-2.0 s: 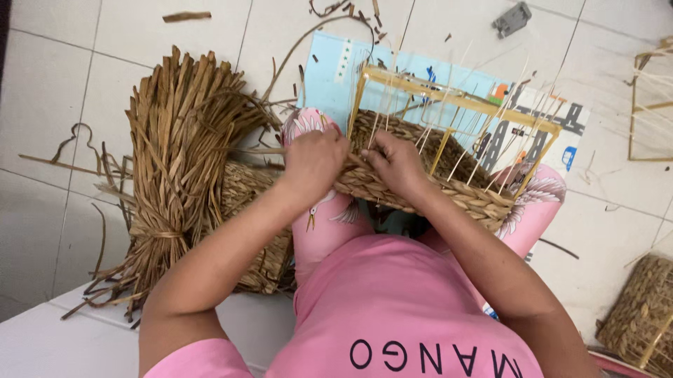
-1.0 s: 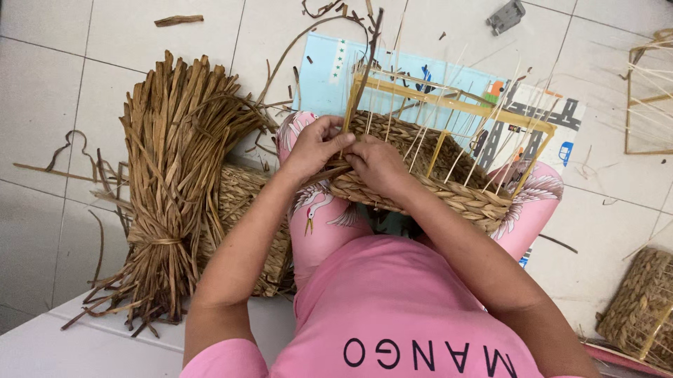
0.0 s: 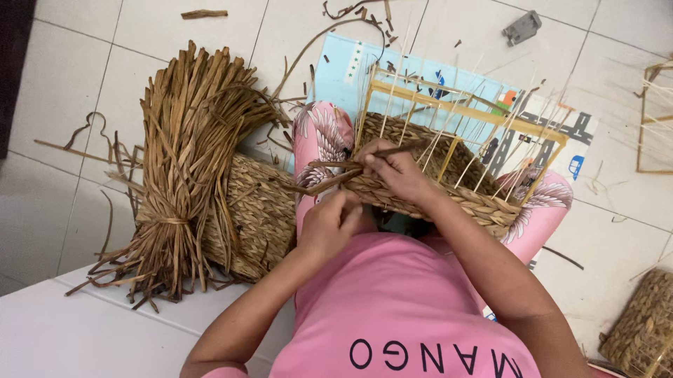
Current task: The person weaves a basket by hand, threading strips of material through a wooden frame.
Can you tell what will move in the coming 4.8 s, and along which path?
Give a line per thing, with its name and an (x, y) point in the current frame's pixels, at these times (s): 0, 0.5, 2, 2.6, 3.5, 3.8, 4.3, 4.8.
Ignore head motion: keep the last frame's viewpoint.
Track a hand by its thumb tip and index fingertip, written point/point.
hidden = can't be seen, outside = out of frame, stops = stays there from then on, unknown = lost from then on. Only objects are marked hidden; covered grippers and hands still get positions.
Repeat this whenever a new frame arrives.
dark brown reed strand: (384, 153) (300, 108) (308, 160) (319, 130) (360, 107) (374, 113) (428, 155) (382, 225)
left hand: (357, 205)/(354, 191) (339, 175)/(334, 166) (354, 167)/(351, 155) (355, 152)/(351, 148) (363, 154)/(369, 159) (360, 157)/(360, 152) (376, 160)/(378, 154) (367, 178)/(372, 170)
right hand: (365, 158)/(361, 161) (360, 173)/(349, 163) (377, 183)/(376, 176) (370, 206)/(367, 197) (380, 158)/(373, 149) (366, 195)/(368, 192) (434, 255)/(411, 223) (382, 177)/(381, 158)

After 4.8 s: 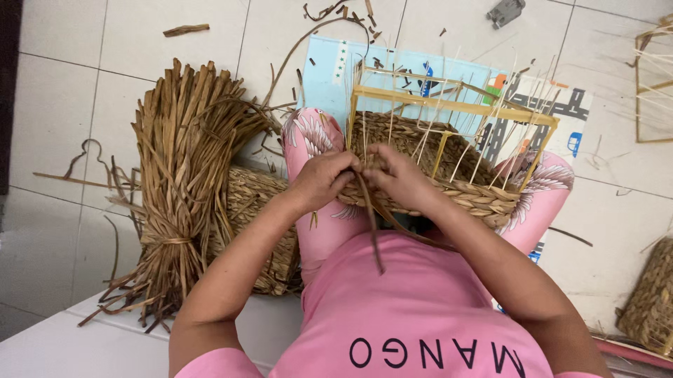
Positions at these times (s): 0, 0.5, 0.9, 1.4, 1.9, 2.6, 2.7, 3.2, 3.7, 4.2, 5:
long tan reed strand: hidden hidden hidden hidden hidden (186, 179) (237, 171) (436, 180) (489, 206) (493, 201) (480, 194)
left hand: (352, 176)/(355, 167) (359, 168)/(359, 163) (370, 160)/(365, 155) (233, 210)/(218, 206) (232, 209)/(231, 210) (292, 185)/(291, 189) (317, 183)/(316, 184) (320, 157)/(328, 152) (391, 195)/(392, 189) (369, 158)/(367, 151) (369, 154)/(375, 138)
right hand: (368, 172)/(364, 153) (406, 175)/(404, 159) (396, 187)/(401, 185) (409, 194)/(415, 190) (404, 206)/(407, 200) (335, 228)/(326, 189) (349, 214)/(341, 204) (554, 204)/(556, 193) (402, 201)/(405, 187) (405, 182)/(406, 174) (385, 189)/(396, 183)

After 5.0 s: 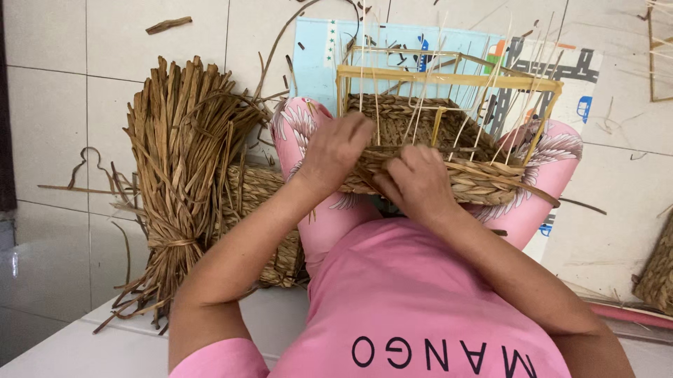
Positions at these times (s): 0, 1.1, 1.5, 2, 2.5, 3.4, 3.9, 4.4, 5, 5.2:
long tan reed strand: (478, 173) (471, 177) (486, 182) (482, 198) (426, 188) (471, 148) (480, 169) (436, 219) stops
left hand: (359, 143)/(363, 125) (360, 156)/(369, 149) (371, 157)/(374, 147) (367, 157)/(364, 150) (378, 149)/(374, 151) (389, 156)/(386, 152) (392, 160)/(392, 147) (392, 152)/(385, 149) (403, 159)/(403, 151) (403, 154)/(396, 151)
right hand: (378, 178)/(389, 170) (384, 211)/(387, 202) (407, 134)/(415, 132) (388, 151)/(386, 157) (426, 157)/(429, 150) (408, 175)/(404, 166) (396, 179)/(385, 175) (415, 170)/(420, 164) (437, 150)/(435, 137) (414, 171)/(411, 160)

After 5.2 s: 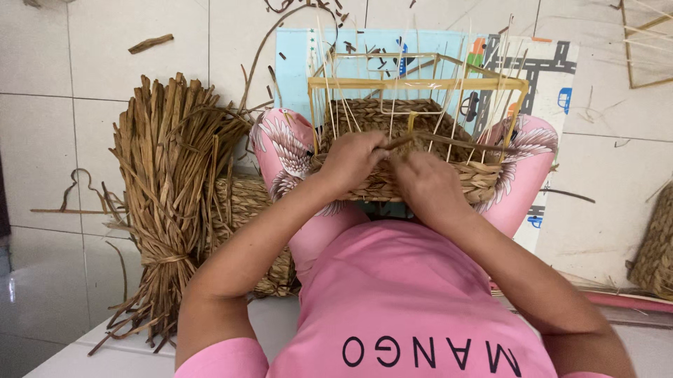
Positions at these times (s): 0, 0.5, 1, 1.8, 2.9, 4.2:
partly woven basket with frame: (412, 130) (414, 131) (409, 129) (407, 127) (397, 127) (414, 133)
long tan reed strand: (423, 212) (424, 209) (436, 222) (432, 215) stops
long brown reed strand: hidden hidden hidden (211, 173) (233, 184) (490, 186)
left hand: (387, 155)/(380, 152) (383, 151)/(383, 147) (385, 148)/(385, 149) (239, 215)/(233, 215) (220, 215)/(210, 215) (385, 168)/(382, 170)
right hand: (398, 171)/(394, 160) (425, 150)/(397, 163) (422, 162)/(427, 157) (432, 163)/(442, 156) (418, 173)/(422, 163) (516, 196)/(535, 151)

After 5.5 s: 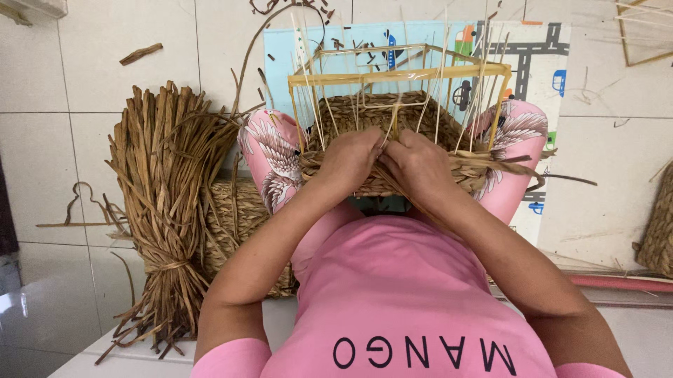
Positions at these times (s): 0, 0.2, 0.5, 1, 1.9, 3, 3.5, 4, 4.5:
long brown reed strand: (484, 164) (485, 170) (491, 171) (477, 127) (470, 190) (461, 162) (468, 156) (487, 157) (523, 161)
left hand: (379, 147)/(376, 146) (379, 148)/(380, 137) (387, 153)/(383, 143) (389, 150)/(388, 140) (386, 159)/(386, 147) (389, 163)/(384, 157) (384, 151)/(385, 147) (381, 152)/(384, 145) (385, 156)/(381, 147)
right hand: (384, 158)/(388, 152) (392, 184)/(404, 169) (403, 155)/(413, 149) (406, 141)/(408, 132) (447, 156)/(447, 143) (490, 150)/(500, 139) (520, 138)/(526, 125) (555, 148)/(535, 148) (583, 153)/(558, 163)

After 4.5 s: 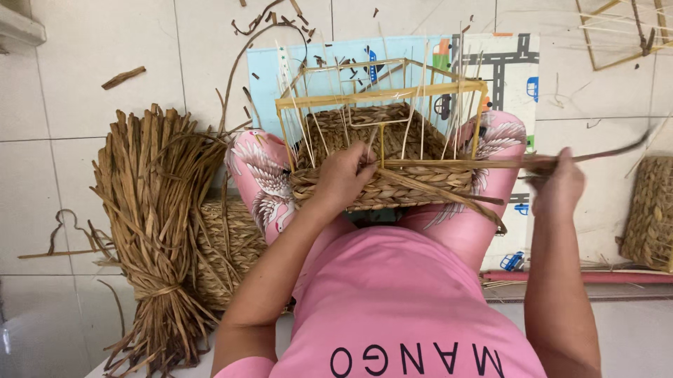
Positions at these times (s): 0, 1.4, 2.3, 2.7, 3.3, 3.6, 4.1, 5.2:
partly woven basket with frame: (381, 139) (376, 140) (375, 136) (371, 139) (371, 136) (369, 136) (366, 133) (364, 138)
long brown reed strand: (505, 164) (488, 180) (472, 126) (474, 129) (495, 168) (497, 176) (473, 167) (480, 152)
left hand: (373, 167)/(369, 158) (378, 178)/(391, 169) (387, 162)/(389, 157) (383, 164)/(386, 159) (389, 157)/(386, 156) (392, 160)/(396, 156) (397, 160)/(400, 155) (409, 158)/(405, 154)
right hand: (561, 152)/(539, 163) (407, 175)/(409, 163) (406, 174)/(409, 168) (413, 150)/(399, 166) (430, 160)/(433, 154) (434, 164)/(440, 159) (418, 184)/(427, 177) (438, 178)/(421, 181)

